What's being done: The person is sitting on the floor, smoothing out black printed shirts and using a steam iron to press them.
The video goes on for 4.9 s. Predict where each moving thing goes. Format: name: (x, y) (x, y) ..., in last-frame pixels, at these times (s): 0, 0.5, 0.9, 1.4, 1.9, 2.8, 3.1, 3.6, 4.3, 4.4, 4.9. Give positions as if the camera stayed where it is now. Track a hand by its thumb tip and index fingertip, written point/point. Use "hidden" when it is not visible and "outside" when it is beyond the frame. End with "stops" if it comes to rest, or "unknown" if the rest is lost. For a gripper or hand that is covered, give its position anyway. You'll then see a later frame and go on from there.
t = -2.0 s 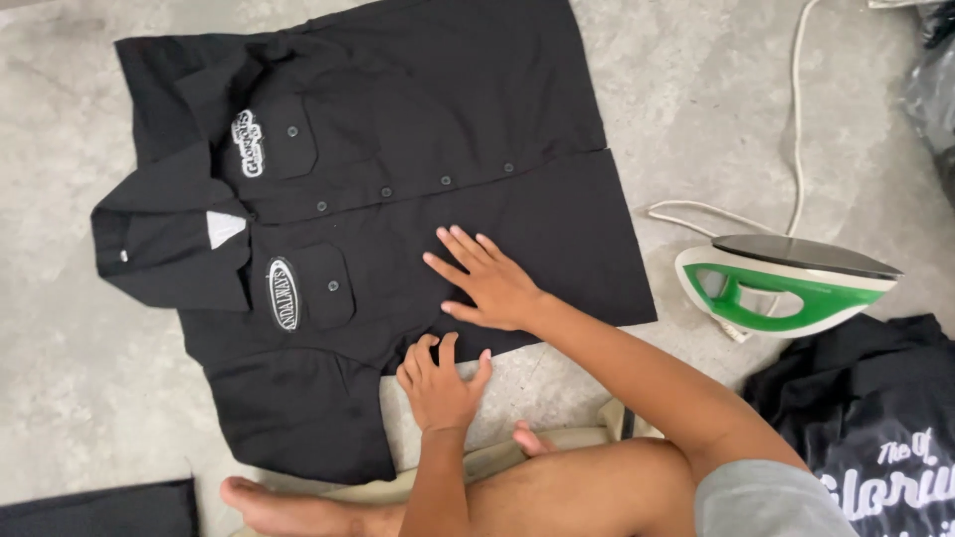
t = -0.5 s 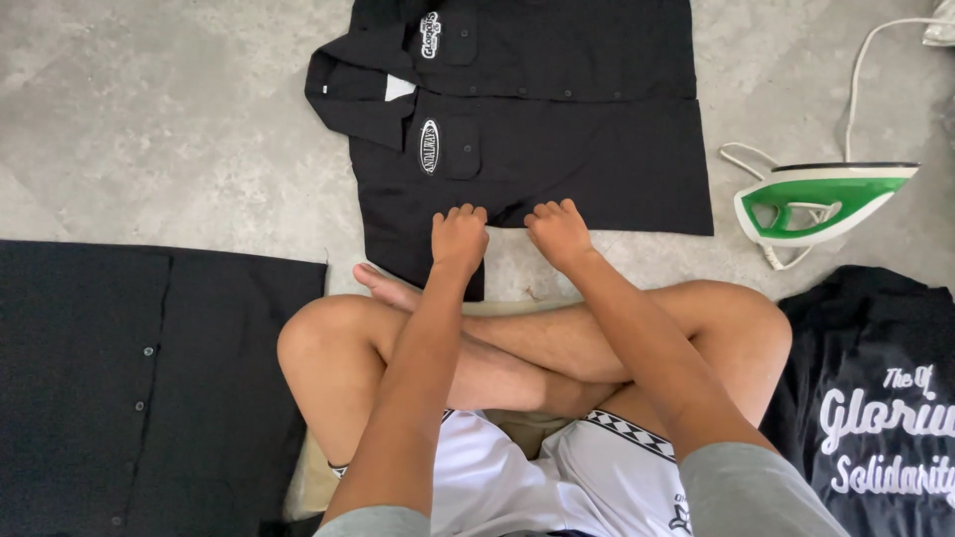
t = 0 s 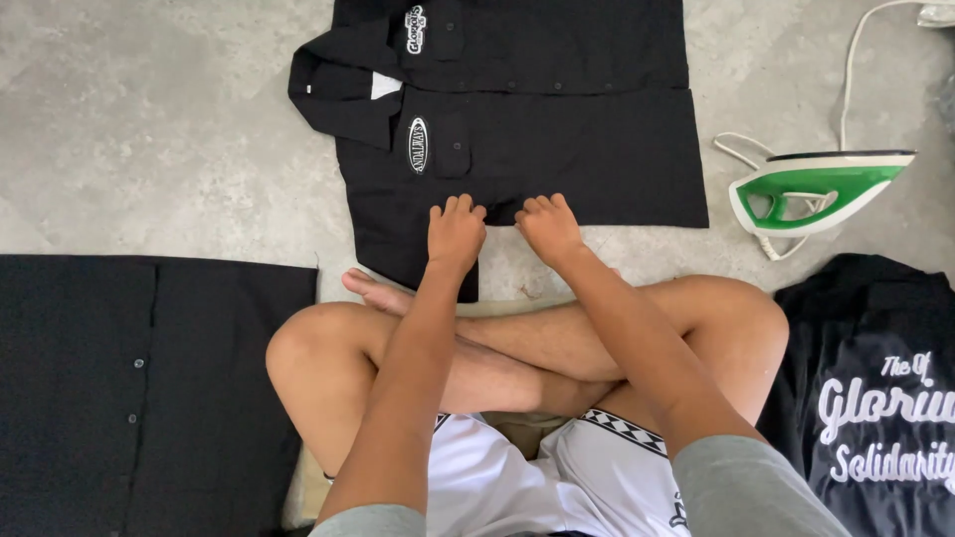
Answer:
left hand: (476, 223)/(476, 220) (479, 225)/(477, 221) (479, 224)/(478, 220) (480, 222)/(480, 218) (497, 220)/(492, 218) (506, 221)/(493, 215) (506, 223)/(493, 216) (506, 225)/(494, 217) (504, 234)/(495, 233) (507, 230)/(497, 230) (504, 225)/(496, 220)
right hand: (522, 226)/(524, 222) (514, 222)/(520, 219) (517, 224)/(523, 219) (549, 221)/(550, 218) (690, 218)/(706, 209) (690, 219)/(695, 221) (687, 220)/(695, 222) (690, 221)/(699, 223) (702, 208)/(718, 207) (667, 197)/(683, 193) (571, 222)/(565, 218)

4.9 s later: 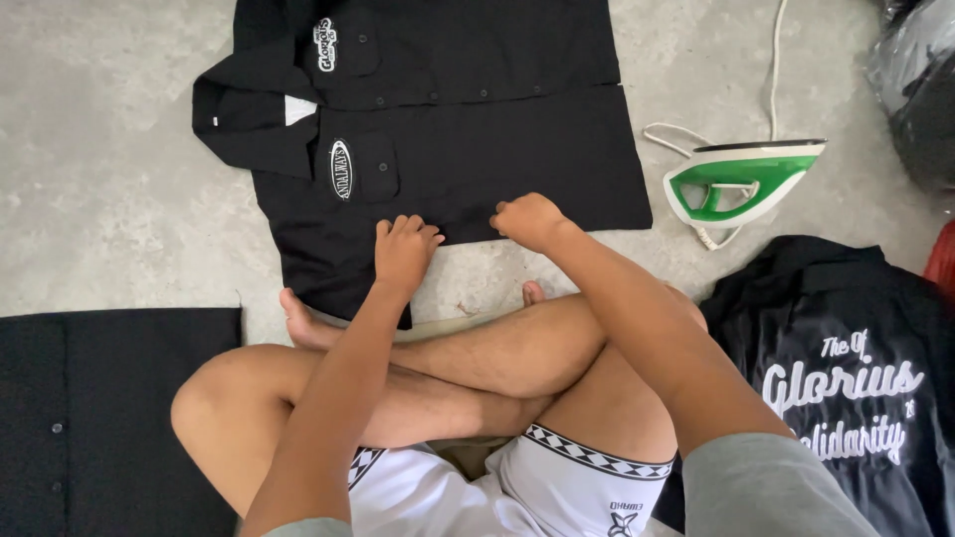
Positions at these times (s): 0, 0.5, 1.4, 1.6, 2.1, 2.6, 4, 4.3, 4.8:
black button-up shirt with white chest patches: (433, 98) (429, 101) (435, 118) (432, 119) (436, 96) (438, 68) (438, 92) (435, 86) (434, 84)
left hand: (439, 239)/(431, 234) (428, 245)/(420, 240) (381, 247)/(343, 237) (368, 215)/(341, 188) (355, 144)/(333, 120) (334, 160)/(307, 125) (382, 273)/(363, 238) (419, 288)/(421, 257) (424, 279)/(422, 261)
right hand: (506, 230)/(501, 225) (511, 237)/(510, 229) (522, 237)/(524, 218) (497, 212)/(505, 182) (504, 132)/(546, 108) (453, 160)/(456, 120) (450, 291)/(456, 287) (439, 258)/(450, 240) (433, 258)/(426, 242)

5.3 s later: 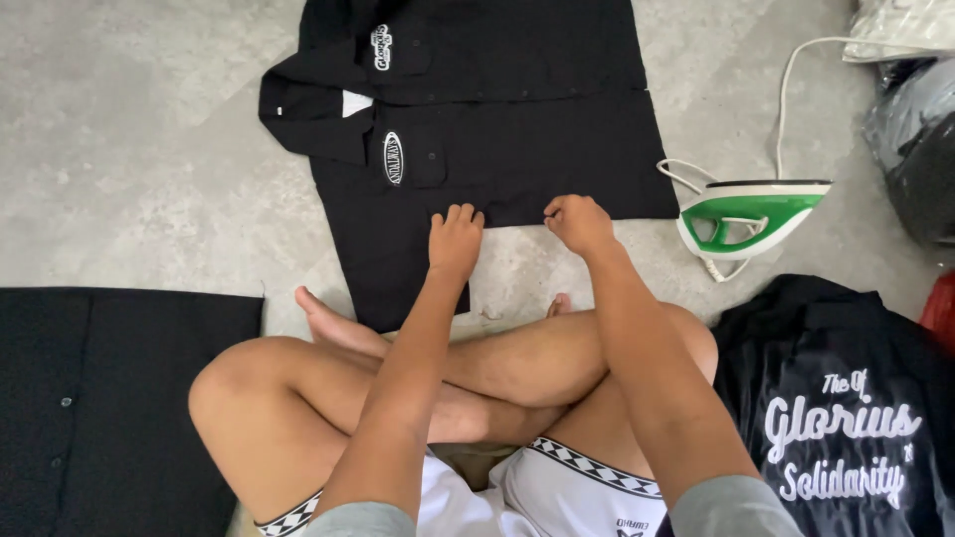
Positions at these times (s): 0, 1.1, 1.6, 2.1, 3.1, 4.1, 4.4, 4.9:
green and white steam iron: (746, 218) (746, 218) (746, 218) (746, 218) (746, 218) (746, 218) (746, 211) (731, 199)
left hand: (470, 231)/(479, 216) (486, 216)/(472, 206) (481, 222)/(469, 224) (484, 229)/(481, 225) (500, 238)/(476, 223) (661, 256)/(652, 233) (661, 255)/(662, 228) (656, 253)/(675, 232)
right hand: (552, 222)/(548, 215) (509, 231)/(513, 230) (511, 232)/(514, 231) (509, 219)/(515, 216) (545, 207)/(578, 148) (706, 262)/(727, 267) (723, 240)/(737, 237) (686, 229)/(690, 224)

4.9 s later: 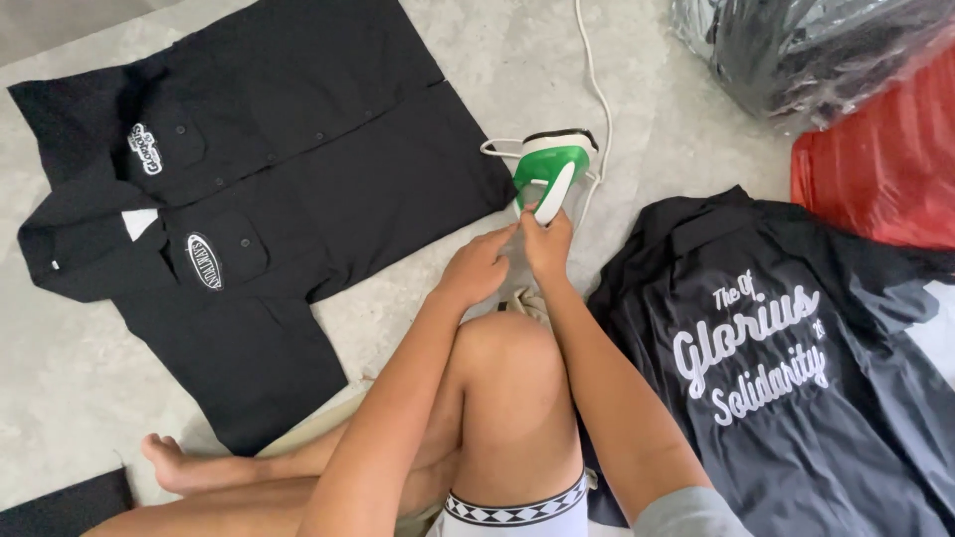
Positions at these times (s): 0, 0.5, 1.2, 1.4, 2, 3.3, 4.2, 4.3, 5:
green and white steam iron: (551, 173) (444, 169) (336, 211) (294, 251) (259, 382) (190, 362) (213, 381) (204, 373) (168, 363)
left hand: (501, 257)/(515, 225) (360, 295)/(351, 272) (362, 294)/(350, 271) (364, 317)/(353, 284) (319, 450)/(309, 423) (300, 470)/(286, 448) (298, 467)/(286, 436) (296, 468)/(284, 437) (295, 459)/(286, 438)
right hand: (526, 217)/(528, 209) (481, 186)/(458, 168) (320, 226)/(358, 200) (266, 253)/(309, 217) (223, 397)/(260, 337) (169, 364)/(210, 325) (215, 394)/(246, 352) (197, 382)/(235, 339) (168, 368)/(202, 323)

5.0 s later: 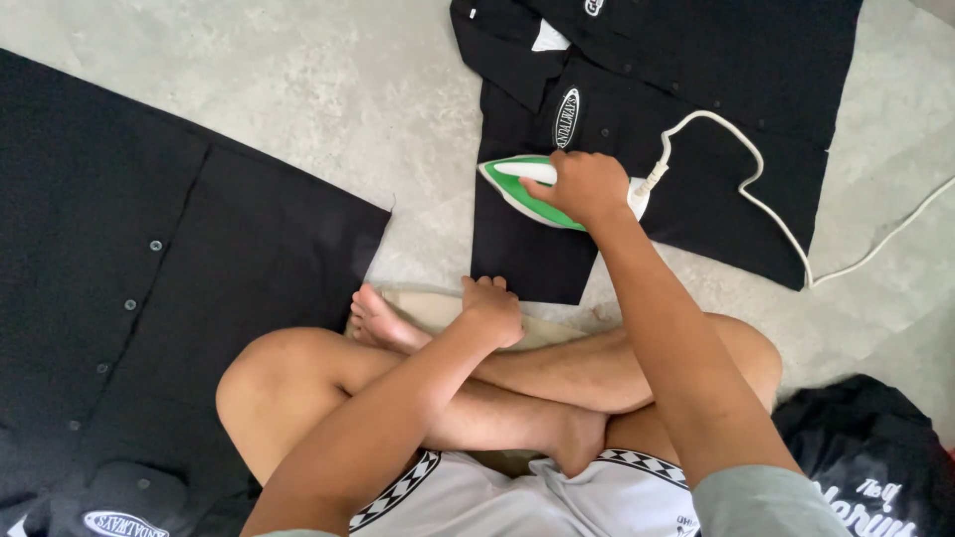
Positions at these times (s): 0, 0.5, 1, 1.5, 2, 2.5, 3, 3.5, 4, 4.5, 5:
green and white steam iron: (558, 191) (557, 191) (592, 230) (575, 244) (565, 266) (562, 271) (578, 197) (566, 194) (595, 218) (649, 144) (598, 136)
left hand: (521, 328)/(506, 302) (520, 323)/(505, 304) (521, 327)/(508, 301) (464, 257)/(456, 257) (473, 241)/(467, 245) (472, 230)/(472, 239) (502, 234)/(496, 228) (497, 249)/(494, 236) (507, 254)/(493, 224) (543, 253)/(530, 210) (541, 257)/(528, 212)
right hand: (526, 186)/(563, 173) (520, 181)/(556, 170) (553, 232)/(581, 216) (545, 266)/(569, 239) (539, 283)/(564, 261) (534, 306)/(556, 280) (543, 188)/(575, 181) (528, 187)/(562, 177) (560, 191)/(594, 188) (606, 117)/(644, 115) (566, 106)/(595, 109)

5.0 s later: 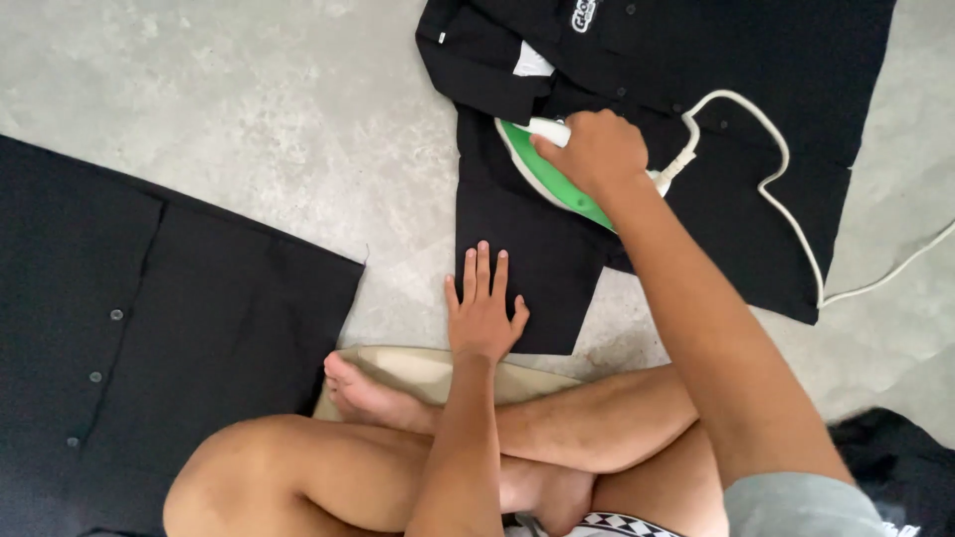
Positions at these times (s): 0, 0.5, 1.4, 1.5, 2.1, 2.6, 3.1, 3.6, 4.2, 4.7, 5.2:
green and white steam iron: (575, 172) (561, 159) (550, 153) (548, 155) (612, 162) (643, 162) (743, 232) (746, 260) (699, 282) (771, 291) (757, 288)
left hand: (519, 300)/(503, 252) (521, 304)/(504, 256) (519, 304)/(503, 256) (519, 304)/(503, 256) (515, 302)/(500, 254) (516, 300)/(501, 252) (518, 303)/(501, 255) (580, 303)/(580, 251) (601, 309)/(575, 272) (584, 303)/(586, 265) (558, 305)/(553, 274)
right hand: (536, 142)/(572, 140) (517, 140)/(566, 145) (503, 132)/(552, 135) (501, 137)/(549, 136) (570, 143)/(611, 143) (614, 114)/(652, 129) (725, 193)/(751, 208) (720, 237)/(741, 232) (663, 286)/(678, 263) (743, 274)/(759, 266) (724, 281)/(740, 263)

